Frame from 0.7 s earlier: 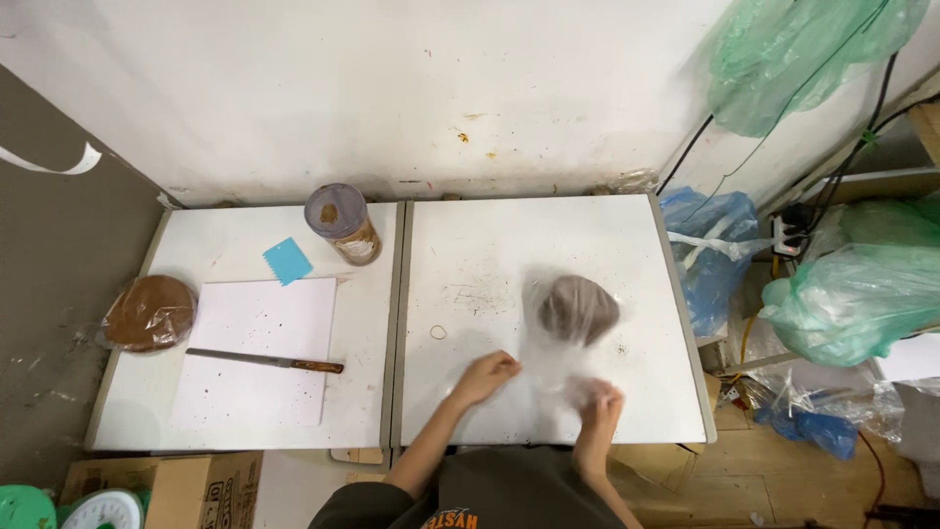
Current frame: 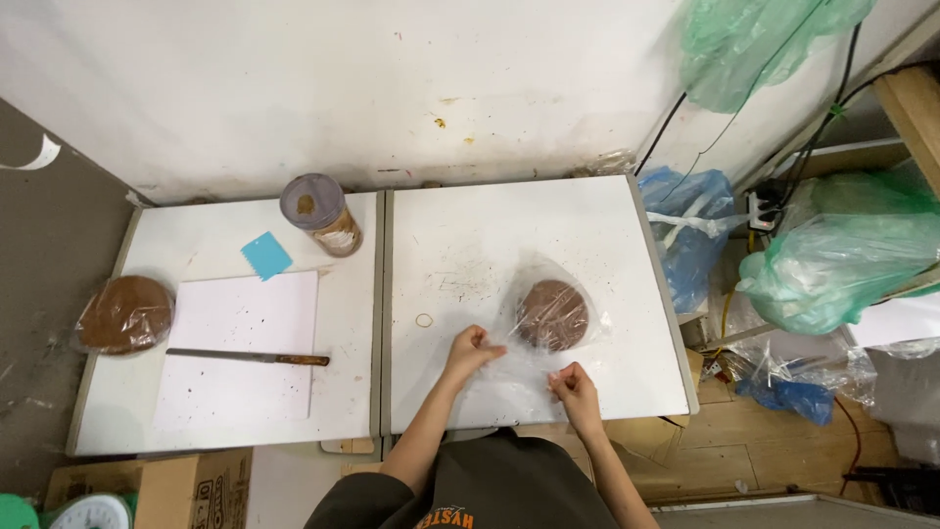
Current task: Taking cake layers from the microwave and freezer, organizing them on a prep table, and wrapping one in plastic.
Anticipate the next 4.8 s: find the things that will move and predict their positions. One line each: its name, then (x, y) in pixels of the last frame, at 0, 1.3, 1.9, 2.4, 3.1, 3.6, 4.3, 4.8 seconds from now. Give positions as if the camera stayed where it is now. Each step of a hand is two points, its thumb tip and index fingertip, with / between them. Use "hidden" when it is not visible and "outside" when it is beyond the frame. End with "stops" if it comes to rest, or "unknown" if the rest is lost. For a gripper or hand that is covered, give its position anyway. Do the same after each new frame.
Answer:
thick round chocolate cake: (552, 314) (552, 314) (545, 319) (487, 309) (486, 300) (465, 332) (273, 382) (233, 348)
clear plastic bag: (535, 350) (538, 358) (529, 365) (472, 355) (468, 338) (440, 368) (366, 349) (144, 393)
left hand: (501, 346)/(487, 340) (545, 411)/(549, 398) (566, 353)/(546, 302) (484, 296)/(473, 279) (476, 276)/(478, 267) (479, 335)/(439, 308) (225, 404)/(228, 376) (188, 354)/(193, 336)
right hand: (551, 377)/(556, 382) (582, 388)/(577, 389) (590, 340)/(582, 333) (489, 287)/(499, 270) (500, 270)/(501, 258) (517, 294)/(500, 293) (481, 302)/(475, 310) (319, 331)/(334, 322)

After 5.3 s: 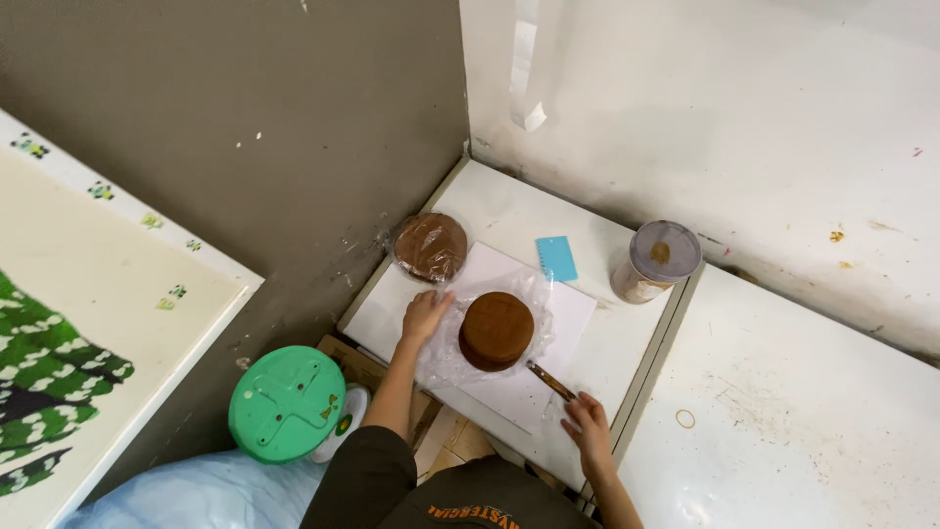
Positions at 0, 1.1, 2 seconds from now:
thick round chocolate cake: (496, 331) (824, 508) (808, 504)
clear plastic bag: (482, 338) (773, 496) (752, 501)
white square cake board: (508, 338) (808, 492) (782, 484)
long wooden-handled knife: (533, 367) (824, 521) (810, 515)
left hand: (457, 296)/(437, 291) (620, 396)/(622, 369) (425, 275)/(391, 254)
right hand: (578, 400)/(579, 392) outside outside

